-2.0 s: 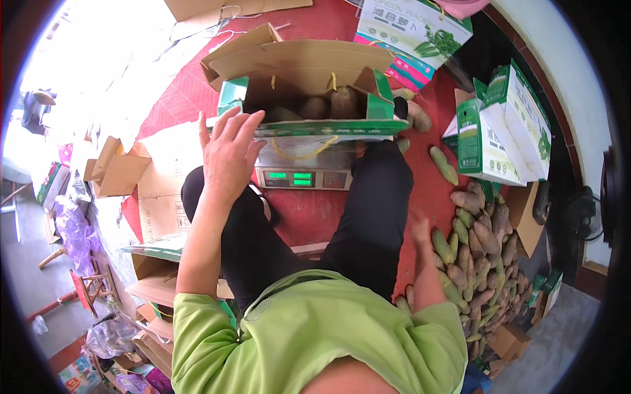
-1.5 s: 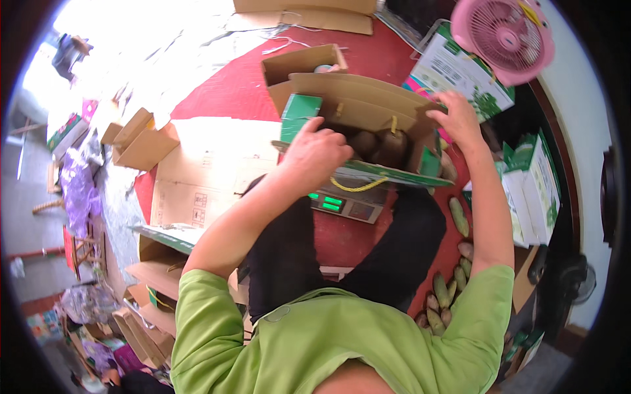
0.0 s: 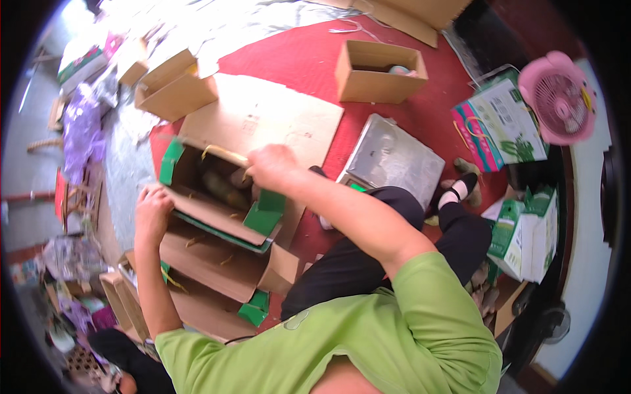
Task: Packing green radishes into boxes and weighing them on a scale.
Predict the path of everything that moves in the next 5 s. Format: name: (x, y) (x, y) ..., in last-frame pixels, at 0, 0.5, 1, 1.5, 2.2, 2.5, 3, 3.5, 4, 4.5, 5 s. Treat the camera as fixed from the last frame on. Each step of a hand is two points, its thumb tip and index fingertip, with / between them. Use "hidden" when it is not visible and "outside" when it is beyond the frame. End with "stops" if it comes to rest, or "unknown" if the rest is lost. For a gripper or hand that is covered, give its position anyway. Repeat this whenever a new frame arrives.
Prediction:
green and white cardboard radish box: (219, 197) (245, 197) (266, 206) stops
green and white cardboard radish box: (540, 231) (540, 231) (540, 231) (540, 231) (543, 251) (540, 257) (535, 256) (536, 263) (556, 273) (523, 194) (479, 162)
left hand: (169, 205)/(170, 206) (220, 193)/(225, 180) (407, 194)/(416, 187) (426, 211)/(430, 205) (421, 206)/(424, 201) (418, 204)/(421, 200) (409, 204)/(412, 198) (417, 206)/(421, 201) (419, 201)/(426, 195) (424, 168)/(453, 133) (398, 149)/(412, 144)
right hand: (249, 173)/(257, 167) (302, 142)/(300, 135) (486, 179)/(484, 171) (509, 222)/(518, 221) (520, 246)/(527, 257) (524, 235)/(530, 242) (526, 219)/(530, 226) (522, 248)/(522, 252) (557, 299)/(557, 297) (563, 274)/(560, 269) (519, 193)/(515, 200)

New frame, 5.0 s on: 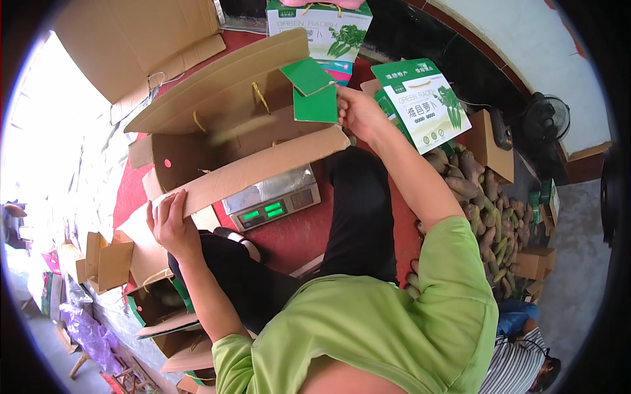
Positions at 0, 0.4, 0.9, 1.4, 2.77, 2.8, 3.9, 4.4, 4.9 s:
green and white cardboard radish box: (242, 133) (261, 146) (272, 144) (258, 140) (270, 147) (268, 147) (258, 149) (271, 147) (273, 144)
green radish: hidden hidden hidden (351, 264) (394, 124) (389, 115) hidden hidden hidden
left hand: (181, 204)/(183, 192) (206, 198)/(209, 189) (201, 198)/(205, 186) (195, 194)/(194, 188) (211, 206)/(217, 193) (211, 206)/(217, 194) (215, 202)/(218, 194) (205, 202)/(211, 188) (201, 197)/(208, 185)
right hand: (335, 86)/(337, 97) (358, 120)/(353, 116) (389, 227)/(389, 223) (359, 279)/(359, 272) (394, 151)/(405, 112) (390, 138)/(400, 95) (249, 147)/(236, 132) (389, 200)/(386, 192) unknown

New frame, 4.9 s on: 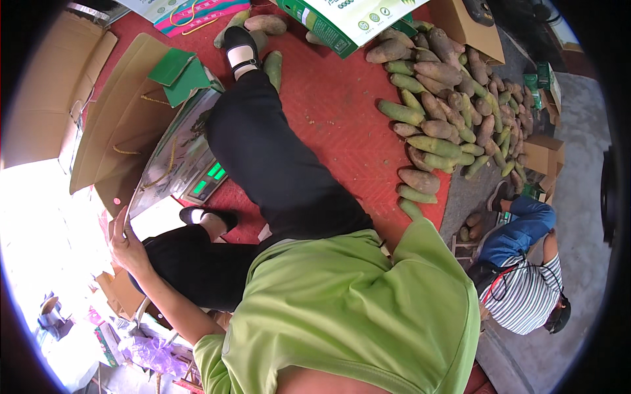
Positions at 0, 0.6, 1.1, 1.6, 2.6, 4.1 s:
green and white cardboard radish box: (148, 133) (145, 142) (142, 145) (137, 154) (148, 137) (149, 137)
brownish radish: hidden hidden (369, 146) (181, 37) hidden hidden

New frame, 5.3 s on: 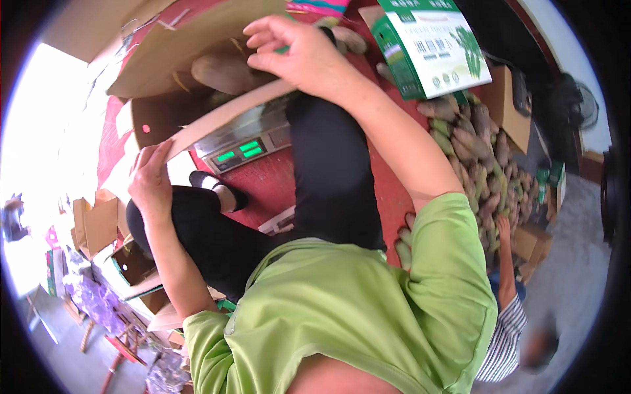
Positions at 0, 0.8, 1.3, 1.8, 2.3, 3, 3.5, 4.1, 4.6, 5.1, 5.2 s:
green and white cardboard radish box: (207, 84) (205, 73) (206, 97) (219, 97) (213, 95) (205, 98) (221, 92) (218, 92) (213, 97) (211, 85) (211, 81)
brownish radish: hidden (373, 264) (386, 242) (404, 205) (428, 144) (243, 63) hidden hidden hidden hidden hidden
left hand: (163, 159)/(168, 141) (144, 152)/(145, 139) (154, 156)/(158, 141) (159, 154)/(163, 139) (166, 156)/(169, 139) (167, 154)/(173, 138) (166, 152)/(170, 137) (159, 155)/(165, 139) (157, 160)/(161, 143) (153, 157)/(161, 137) (151, 161)/(158, 141)
right hand: (252, 62)/(250, 36) (375, 280)/(389, 264) (366, 261)/(366, 254) (378, 259)/(382, 248) (431, 161)/(453, 135) (250, 64)/(235, 39) (394, 194)/(396, 184) (364, 245)/(367, 235) (394, 232)/(395, 223) unknown

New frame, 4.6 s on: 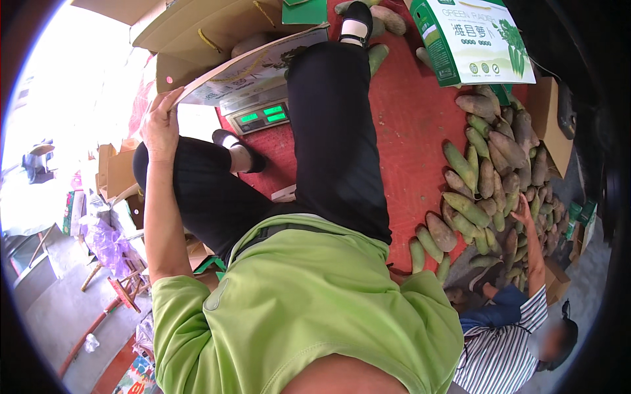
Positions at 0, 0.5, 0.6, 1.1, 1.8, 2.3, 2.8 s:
green and white cardboard radish box: (237, 51) (237, 41) (238, 38) (238, 35) (242, 42) (240, 34) (231, 34)
long green radish: hidden hidden hidden (406, 224) outside hidden hidden

